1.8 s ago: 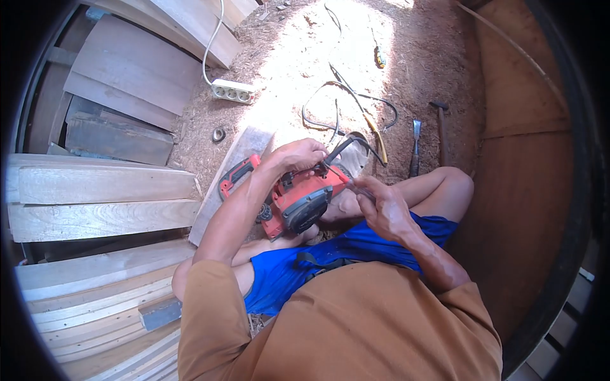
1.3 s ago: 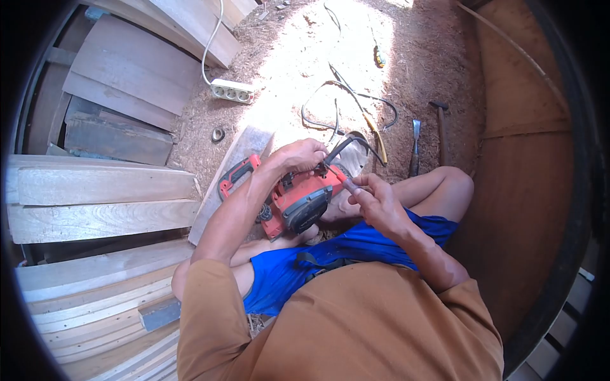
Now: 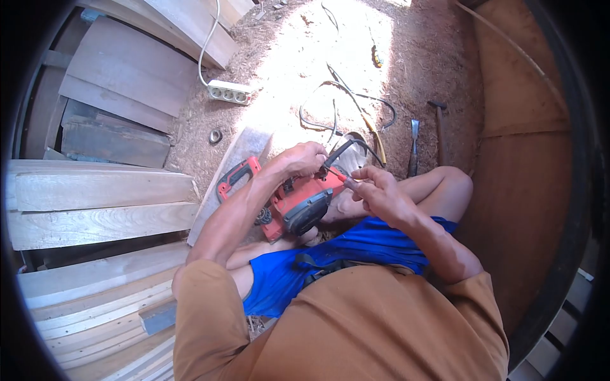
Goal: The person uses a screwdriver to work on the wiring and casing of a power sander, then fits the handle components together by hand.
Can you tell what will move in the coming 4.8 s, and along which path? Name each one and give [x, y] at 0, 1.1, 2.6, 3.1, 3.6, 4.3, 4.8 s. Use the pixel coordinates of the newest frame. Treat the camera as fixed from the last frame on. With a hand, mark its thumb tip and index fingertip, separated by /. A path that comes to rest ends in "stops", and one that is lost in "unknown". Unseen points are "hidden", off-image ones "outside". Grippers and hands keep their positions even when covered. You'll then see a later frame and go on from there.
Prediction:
right hand: [353, 186]/[351, 176] [352, 195]/[353, 186] [370, 200]/[359, 187] [366, 198]/[360, 187] [366, 197]/[361, 187] [352, 193]/[353, 191] [358, 200]/[356, 187]

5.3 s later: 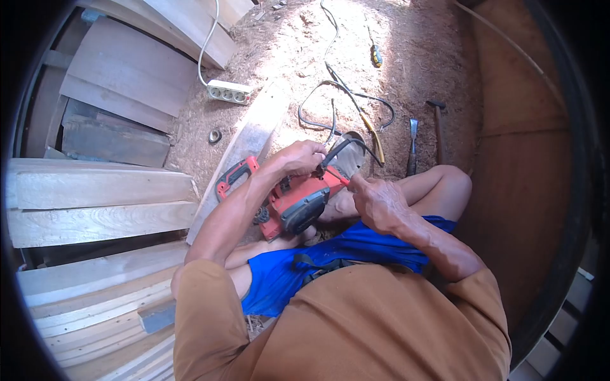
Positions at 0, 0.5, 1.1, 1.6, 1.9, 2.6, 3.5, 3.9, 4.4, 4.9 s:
right hand: [358, 199]/[357, 186] [352, 186]/[354, 184] [362, 197]/[353, 187] [361, 190]/[357, 184] [366, 195]/[356, 182] [357, 191]/[352, 176] [348, 184]/[347, 186] [357, 208]/[349, 187] [353, 186]/[357, 180] [351, 189]/[349, 183]

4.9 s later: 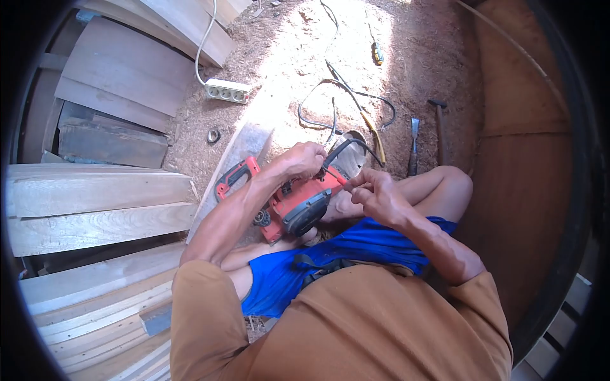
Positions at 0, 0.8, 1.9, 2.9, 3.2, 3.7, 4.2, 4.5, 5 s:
red-handled screwdriver: [346, 185] [346, 184] hidden [393, 169] stops
left hand: [317, 159]/[322, 165] [317, 156]/[322, 161] [320, 170]/[319, 165] [317, 166]/[314, 162] [325, 168]/[313, 163] [316, 164]/[322, 161] [324, 170]/[317, 164] [319, 171]/[323, 162] [317, 169]/[326, 157]
right hand: [353, 192]/[352, 185] [358, 194]/[350, 185] [364, 148]/[359, 129] [344, 165]/[338, 160] [347, 164]/[341, 157] [348, 166]/[343, 159] [343, 173]/[336, 166] [348, 164]/[343, 157] [341, 172]/[338, 163]

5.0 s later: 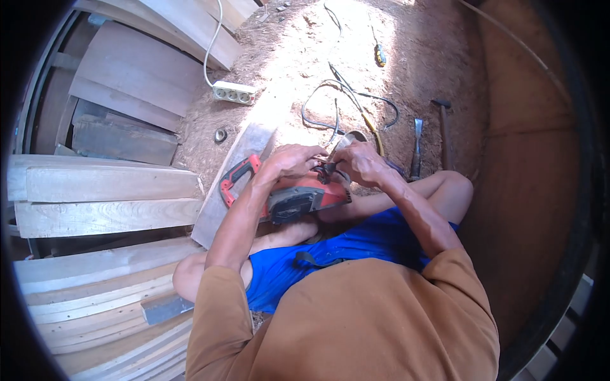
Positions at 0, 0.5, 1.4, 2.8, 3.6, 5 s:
red and black handle cover: [239, 172] [241, 173] [272, 156] [300, 156] stops
left hand: [316, 166]/[325, 155] [239, 171]/[232, 156] [262, 167]/[262, 149] [280, 155]/[286, 152] [279, 154]/[285, 151] [281, 164]/[286, 144]
right hand: [339, 170]/[337, 161] [328, 174]/[327, 165] [314, 167]/[317, 148] [325, 158]/[332, 159] [320, 166]/[324, 155] [323, 159]/[329, 152]

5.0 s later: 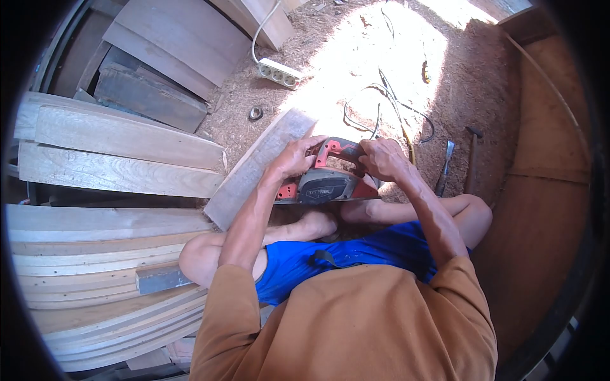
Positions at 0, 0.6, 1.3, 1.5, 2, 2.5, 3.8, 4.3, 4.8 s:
left hand: [318, 156]/[326, 137] [315, 156]/[326, 136] [313, 155]/[326, 136] [324, 153]/[325, 137] [327, 157]/[325, 137] [326, 151]/[324, 140] [316, 137]/[322, 137] [311, 131]/[322, 136] [318, 139]/[323, 138]
right hand: [362, 160]/[369, 155] [363, 160]/[369, 156] [364, 157]/[370, 154] [368, 158]/[368, 154] [376, 159]/[373, 156] [374, 159]/[372, 155] [358, 160]/[362, 150] [362, 155]/[364, 146] [362, 157]/[362, 144]

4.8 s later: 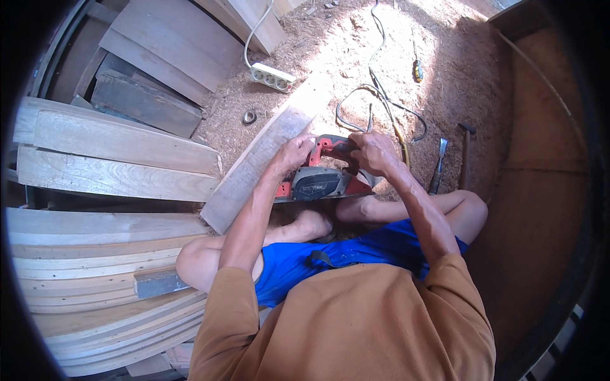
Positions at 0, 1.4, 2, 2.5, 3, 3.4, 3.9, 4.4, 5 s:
red and black handle cover: [334, 145] [332, 146] [335, 136] [321, 146] stops
left hand: [312, 140]/[316, 140] [309, 137]/[317, 139] [306, 146]/[309, 154] [302, 139]/[310, 140] [303, 141]/[313, 141] [306, 147]/[313, 141] stops
right hand: [355, 156]/[355, 144] [351, 157]/[353, 147] [358, 151]/[358, 142] [341, 156]/[343, 146] [338, 156]/[342, 146] [339, 160]/[343, 150] [339, 160]/[343, 152] [341, 161]/[341, 150] [343, 158]/[342, 150]

